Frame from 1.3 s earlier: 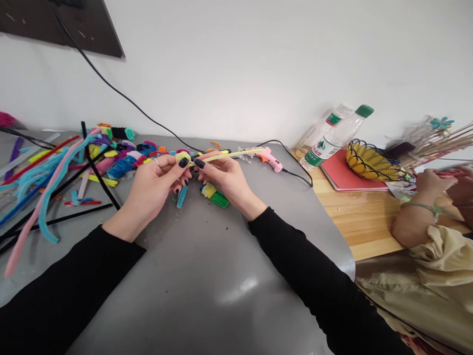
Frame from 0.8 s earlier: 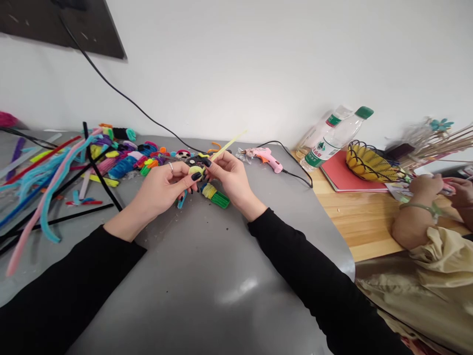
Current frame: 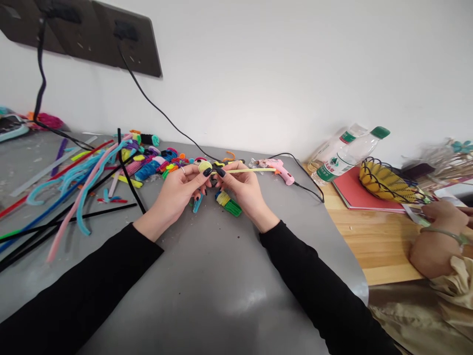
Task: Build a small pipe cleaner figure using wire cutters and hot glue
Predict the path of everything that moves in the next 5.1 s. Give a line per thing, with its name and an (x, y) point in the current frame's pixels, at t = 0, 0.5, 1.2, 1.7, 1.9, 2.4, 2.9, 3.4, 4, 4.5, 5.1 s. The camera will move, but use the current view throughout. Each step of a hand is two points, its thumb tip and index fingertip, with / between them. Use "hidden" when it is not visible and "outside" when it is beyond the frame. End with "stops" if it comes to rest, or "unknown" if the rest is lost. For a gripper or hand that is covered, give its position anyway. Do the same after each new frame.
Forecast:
pale yellow coiled pipe cleaner: (206, 169) (205, 168) (206, 167) (205, 166) (207, 170) (216, 182) (209, 169) (210, 170) (219, 182) (196, 161) (172, 146)
black and yellow wire cutters: (219, 164) (219, 164) (219, 164) (219, 164) (219, 164) (219, 164) (219, 164) (219, 164) (219, 164) (222, 173) (235, 145)
left hand: (218, 170)/(210, 176) (217, 173)/(207, 179) (218, 171)/(209, 175) (215, 170)/(210, 175) (217, 176)/(212, 180) (221, 192)/(216, 196) (221, 173)/(213, 180) (220, 173)/(215, 184) (226, 185)/(218, 188) (207, 160)/(200, 167) (183, 145)/(175, 150)
right hand: (219, 170)/(223, 172) (223, 167)/(225, 169) (224, 164)/(228, 168) (223, 167)/(226, 168) (224, 165)/(227, 165) (224, 168)/(227, 165) (226, 168)/(229, 165) (226, 167)/(231, 165) (224, 168)/(229, 164) (225, 184)/(230, 184) (233, 163)/(231, 163)

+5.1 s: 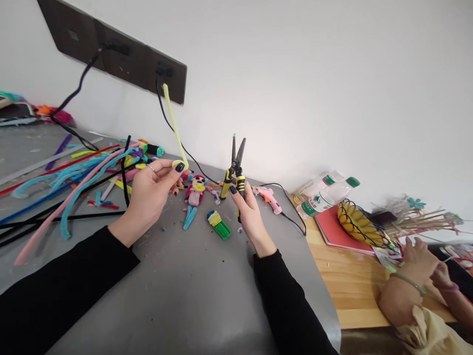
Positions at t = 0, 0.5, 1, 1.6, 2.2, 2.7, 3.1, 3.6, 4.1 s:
pale yellow coiled pipe cleaner: (180, 165) (185, 168) (177, 165) (179, 167) (178, 166) (179, 166) (185, 168) (184, 168) (194, 175)
black and yellow wire cutters: (235, 173) (240, 178) (219, 196) (218, 197) (215, 197) (216, 197) (227, 182) (219, 188) (215, 190)
left hand: (191, 166)/(181, 167) (194, 171)/(185, 169) (187, 167)/(173, 164) (183, 173)/(176, 164) (182, 172)/(173, 163) (186, 170)/(178, 164) (189, 168)/(182, 165) (187, 168)/(180, 165) (195, 174)/(189, 173)
right hand: (231, 188)/(228, 187) (231, 201)/(238, 188) (224, 215)/(216, 190) (223, 215)/(214, 193) (222, 215)/(214, 200) (223, 216)/(212, 195) (231, 205)/(231, 178) (228, 208)/(226, 180) (226, 202)/(219, 189)

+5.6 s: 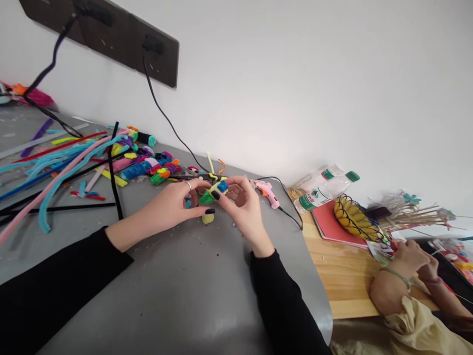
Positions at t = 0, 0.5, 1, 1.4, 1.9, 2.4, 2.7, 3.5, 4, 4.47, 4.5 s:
green, yellow and blue pipe cleaner figure: (214, 192) (210, 190) (209, 190) (206, 178) (206, 179) (231, 186) (249, 183) (216, 193) stops
pink hot glue gun: (267, 191) (262, 188) (264, 171) (252, 173) (242, 176) (287, 169) (292, 173) (263, 174) stops
left hand: (211, 206)/(211, 193) (213, 196)/(209, 192) (207, 196)/(208, 188) (211, 189)/(210, 180) (212, 188)/(209, 186) (234, 196)/(233, 192) (251, 191)/(249, 187) (211, 201)/(214, 193) stops
right hand: (214, 194)/(222, 185) (259, 193)/(268, 194) (265, 182)/(275, 173) (255, 185)/(262, 173) (246, 188)/(251, 176) (282, 177)/(290, 174) (289, 179)/(294, 183) (266, 182)/(267, 188) (266, 183)/(265, 184) stops

